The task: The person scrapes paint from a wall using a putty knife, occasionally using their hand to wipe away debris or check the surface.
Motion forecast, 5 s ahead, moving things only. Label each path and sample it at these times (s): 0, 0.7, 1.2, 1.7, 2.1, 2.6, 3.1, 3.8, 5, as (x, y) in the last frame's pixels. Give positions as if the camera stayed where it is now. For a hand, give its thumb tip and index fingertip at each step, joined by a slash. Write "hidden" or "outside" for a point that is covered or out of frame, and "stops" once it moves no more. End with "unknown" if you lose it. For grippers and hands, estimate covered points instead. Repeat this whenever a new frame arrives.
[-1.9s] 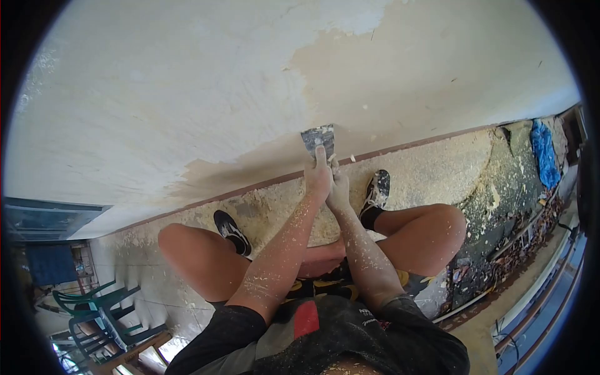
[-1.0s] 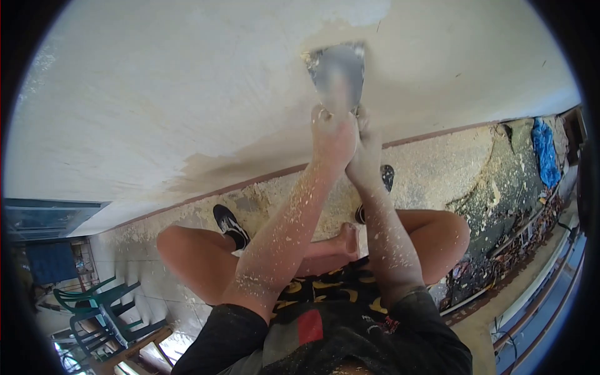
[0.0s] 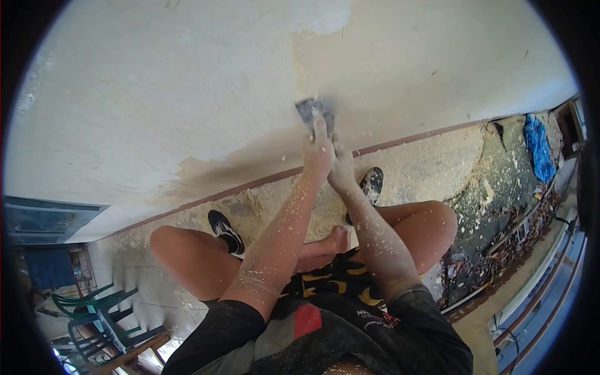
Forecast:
metal putty knife with dark handle: (318, 122) (330, 64) (326, 89) (337, 125) (335, 123) (333, 121) (336, 156) (480, 198) (448, 125)
pink plastic stool: (319, 252) (319, 252) (319, 252) (319, 252) (319, 252) (319, 252) (319, 252) (319, 252) (330, 259)
left hand: (321, 118)/(334, 136) (330, 107)/(347, 125) (328, 98)/(348, 125) (339, 110)/(352, 128) (339, 108)/(353, 128) (333, 112)/(347, 133) (326, 165)/(333, 170) (187, 115)/(135, 115) (330, 249)/(319, 251)
right hand: (325, 142)/(325, 132) (338, 121)/(331, 120) (335, 127)/(331, 123) (341, 135)/(335, 129) (343, 133)/(338, 128) (338, 140)/(336, 128) (344, 164)/(336, 172) (470, 195)/(445, 201) (430, 129)/(423, 136)

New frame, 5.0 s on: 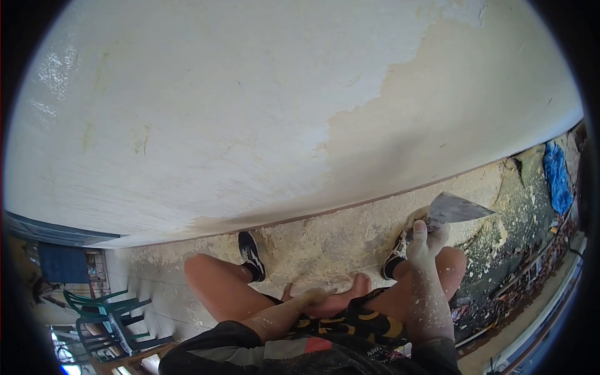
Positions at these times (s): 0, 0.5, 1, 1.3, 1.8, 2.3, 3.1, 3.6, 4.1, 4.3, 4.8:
metal putty knife with dark handle: (444, 214) (387, 219) (348, 197) (341, 198) (338, 170) (335, 175) (345, 202) (347, 180) (359, 118) (347, 207) (354, 191)
left hand: (333, 294)/(324, 293) (342, 259)/(346, 253) (340, 202)/(354, 207) (336, 197)/(350, 211) (334, 191)/(352, 203) (328, 188)/(344, 207) (346, 200)/(351, 195) (347, 186)/(359, 204) (351, 162)/(365, 179) (346, 199)/(355, 206) (353, 195)/(364, 202)
right hand: (422, 222)/(418, 222) (386, 235)/(375, 248) (349, 210)/(345, 204) (344, 209)/(343, 200) (345, 203)/(341, 191) (338, 203)/(333, 187) (350, 214)/(348, 200) (353, 201)/(349, 187) (367, 175)/(353, 167) (353, 214)/(350, 200) (362, 210)/(357, 199)

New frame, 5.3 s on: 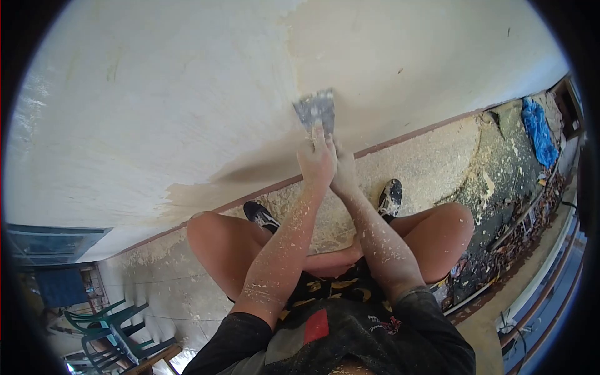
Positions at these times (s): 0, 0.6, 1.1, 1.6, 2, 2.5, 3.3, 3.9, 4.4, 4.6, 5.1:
metal putty knife with dark handle: (318, 118) (322, 77) (321, 126) (320, 145) (332, 136) (330, 145) (332, 123) (320, 194) (330, 197) (342, 190) (341, 196)
left hand: (319, 117)/(331, 137) (323, 98)/(339, 122) (319, 119)/(331, 135) (321, 139)/(332, 147) (332, 135)/(342, 148) (330, 144)/(339, 151) (332, 119)/(345, 137) (318, 201)/(321, 206) outside/(219, 373) (150, 374)/outside (159, 367)/(174, 365)
right hand: (327, 135)/(321, 128) (332, 118)/(323, 114) (328, 137)/(323, 130) (329, 153)/(325, 147) (337, 149)/(333, 144) (336, 158)/(333, 149) (340, 133)/(333, 128) (330, 198)/(333, 200) (336, 207)/(349, 208) (345, 200)/(354, 205) (344, 205)/(356, 205)

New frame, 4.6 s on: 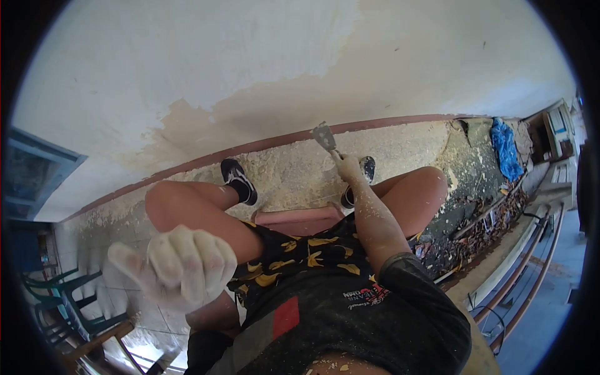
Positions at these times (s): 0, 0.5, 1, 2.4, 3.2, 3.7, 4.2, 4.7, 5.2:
metal putty knife with dark handle: (329, 144) (328, 149) (328, 149) (348, 113) (351, 52) (339, 84) (345, 73) (356, 30) (350, 48)
left hand: (118, 247)/(182, 272) (130, 255)/(161, 243) (75, 278)/outside (276, 224)/(273, 221) (352, 62)/(362, 80) (343, 77)/(349, 96) (348, 69)/(353, 86) (360, 40)/(364, 61) (358, 36)/(367, 60)
right hand: (332, 152)/(337, 161) (331, 156)/(339, 162) (331, 156)/(340, 162) (347, 130)/(344, 135) (357, 79)/(351, 81) (344, 95)/(344, 92) (350, 90)/(351, 86) (357, 62)/(352, 66) (360, 65)/(356, 65)

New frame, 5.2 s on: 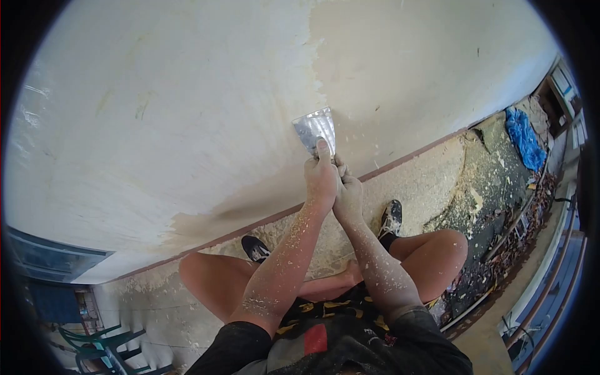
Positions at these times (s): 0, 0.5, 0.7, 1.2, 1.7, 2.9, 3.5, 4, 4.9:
metal putty knife with dark handle: (318, 137) (336, 68) (331, 109) (317, 92) (359, 18) (354, 1) (354, 48) (330, 157) (308, 242)
left hand: (320, 125)/(339, 150) (340, 71)/(356, 108) (334, 102)/(353, 129) (321, 77)/(344, 112) (373, 37)/(383, 68) (360, 26)/(379, 69) (352, 74)/(375, 88) unknown
right hand: (333, 154)/(333, 148) (349, 118)/(344, 111) (345, 134)/(342, 126) (337, 113)/(332, 105) (374, 79)/(358, 76) (376, 54)/(357, 60) (377, 86)/(354, 118) unknown

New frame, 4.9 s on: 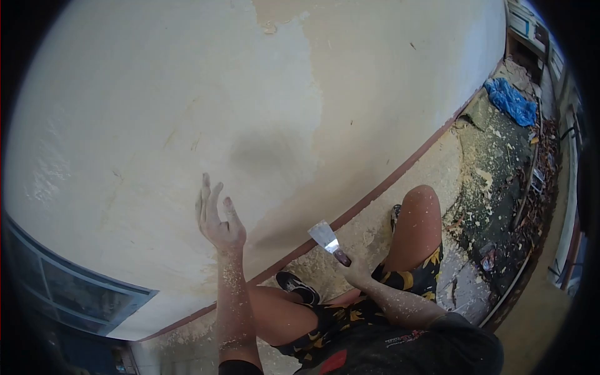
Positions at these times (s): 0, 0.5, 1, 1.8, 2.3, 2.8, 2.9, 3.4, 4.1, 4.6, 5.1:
metal putty knife with dark handle: (330, 244) (330, 239) (345, 230) (342, 233) (353, 228) (356, 234) (347, 241) (310, 262) (315, 272) (316, 266) (304, 273)
left hand: (226, 196)/(220, 183) (373, 90)/(371, 67) outside (238, 7)/outside (350, 150)/(359, 124) (326, 269)/(324, 267) (321, 268)/(319, 263) (302, 281)/(301, 278) (303, 278)/(301, 274) (306, 271)/(308, 266) (297, 274)/(298, 270)
right hand: (338, 263)/(341, 257) (337, 259)/(340, 261) (346, 251)/(349, 245) (346, 254)/(348, 253) (355, 251)/(357, 247) (354, 256)/(356, 257) (345, 263)/(347, 264) (316, 279)/(318, 278) (319, 284)/(322, 282) (321, 282)/(325, 278) (325, 247)/(324, 230)

